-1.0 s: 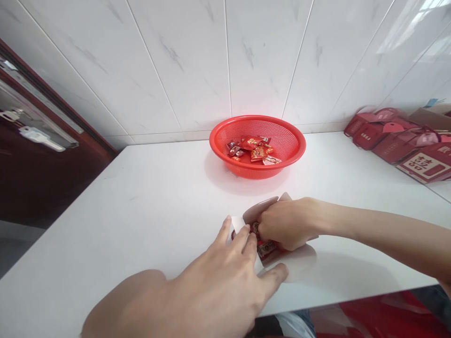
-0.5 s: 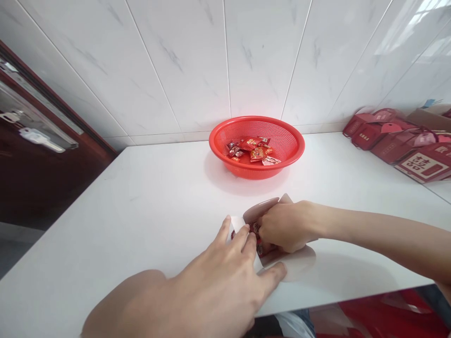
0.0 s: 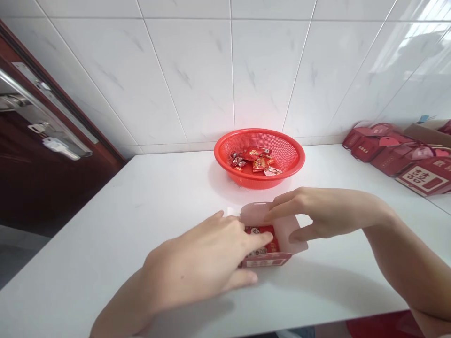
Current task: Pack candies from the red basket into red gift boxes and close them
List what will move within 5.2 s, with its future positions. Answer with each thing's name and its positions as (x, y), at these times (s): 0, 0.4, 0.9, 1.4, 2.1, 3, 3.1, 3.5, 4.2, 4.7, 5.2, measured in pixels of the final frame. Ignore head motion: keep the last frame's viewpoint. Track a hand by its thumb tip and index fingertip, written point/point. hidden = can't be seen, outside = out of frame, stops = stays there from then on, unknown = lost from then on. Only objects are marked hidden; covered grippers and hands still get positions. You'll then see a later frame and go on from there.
red gift box with cord handle: (266, 242) (237, 226) (239, 224) (240, 225) (235, 223) (236, 220) (235, 220) (235, 222) stops
left hand: (259, 279)/(274, 255) (235, 218)/(239, 198) (231, 212)/(236, 190) (238, 211)/(247, 192) (239, 223)/(246, 200) (231, 214)/(225, 192) (230, 213)/(222, 190) (229, 213)/(227, 194) (229, 214)/(230, 198) (228, 216)/(229, 198) (231, 217)/(228, 206)
right hand: (293, 234)/(270, 234) (256, 213)/(242, 197) (253, 204)/(239, 192) (250, 209)/(240, 192) (250, 203)/(240, 196) (245, 204)/(240, 186) (246, 204)/(239, 187) (244, 206)/(236, 203) (244, 210)/(237, 203) (245, 210)/(237, 199) (245, 213)/(234, 202)

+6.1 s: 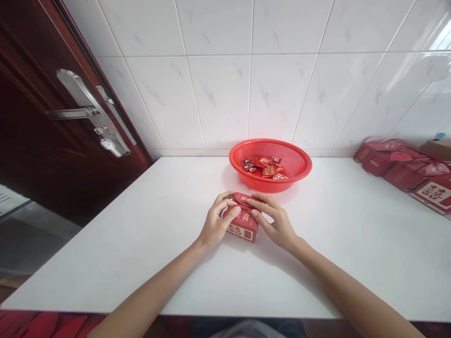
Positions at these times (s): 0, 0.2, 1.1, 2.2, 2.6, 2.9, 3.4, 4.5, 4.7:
left hand: (239, 207)/(239, 211) (239, 206)/(240, 211) (238, 207)/(239, 212) (238, 208)/(236, 210) (237, 209)/(236, 210) (236, 209)/(235, 210) (236, 209)/(234, 210) (231, 205)/(232, 202) (227, 201)/(230, 199)

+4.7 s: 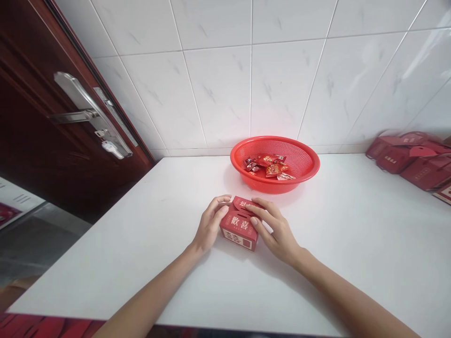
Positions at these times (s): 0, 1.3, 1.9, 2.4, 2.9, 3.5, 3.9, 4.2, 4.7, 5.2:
left hand: (228, 205)/(231, 203) (234, 203)/(231, 212) (234, 199)/(232, 208) (233, 201)/(230, 213) (231, 203)/(226, 217) (227, 207)/(220, 220) (228, 206)/(218, 220) (227, 206)/(217, 221) (226, 206)/(216, 220) (223, 199)/(222, 208)

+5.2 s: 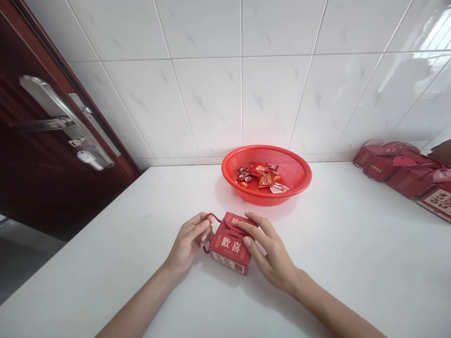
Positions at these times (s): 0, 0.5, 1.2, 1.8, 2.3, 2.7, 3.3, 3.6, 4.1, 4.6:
red gift box with cord handle: (233, 244) (235, 244) (245, 241) (238, 243) (241, 246) (245, 245) (252, 246) (250, 243) (254, 248) (258, 256)
left hand: (213, 218)/(212, 226) (226, 225)/(223, 227) (238, 234)/(236, 232) (232, 235)/(230, 224) (239, 215)/(234, 208) (252, 200)/(248, 188) (257, 191)/(256, 189) (257, 196)/(257, 197) (261, 191)/(259, 192) (263, 184)/(264, 184)
right hand: (247, 237)/(236, 224) (249, 233)/(237, 224) (263, 222)/(252, 216) (260, 230)/(254, 220) (266, 232)/(262, 220) (270, 233)/(263, 227) (274, 216)/(269, 213) (267, 209)/(263, 206) (252, 208)/(248, 208) (250, 209)/(254, 218)

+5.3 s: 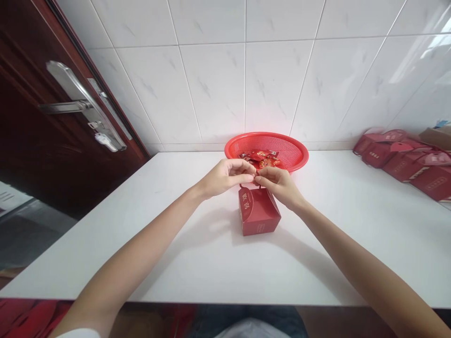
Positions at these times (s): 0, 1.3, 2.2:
red gift box with cord handle: (259, 211) (259, 212) (284, 210)
left hand: (257, 179)/(256, 176) (250, 202)/(253, 192) (250, 205)/(253, 198)
right hand: (254, 177)/(254, 181) (259, 194)/(254, 180) (306, 157)/(308, 155)

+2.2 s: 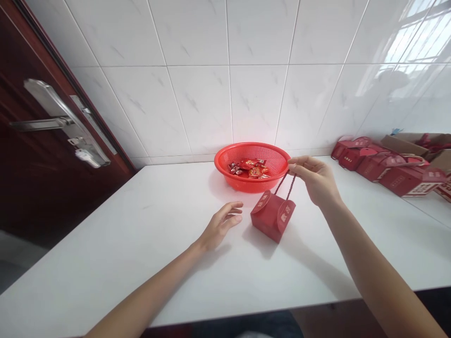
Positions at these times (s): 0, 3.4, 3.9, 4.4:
red gift box with cord handle: (272, 216) (367, 190) stops
right hand: (288, 166)/(289, 164) (312, 186)/(318, 175) (308, 193)/(310, 184) (290, 199)/(289, 192)

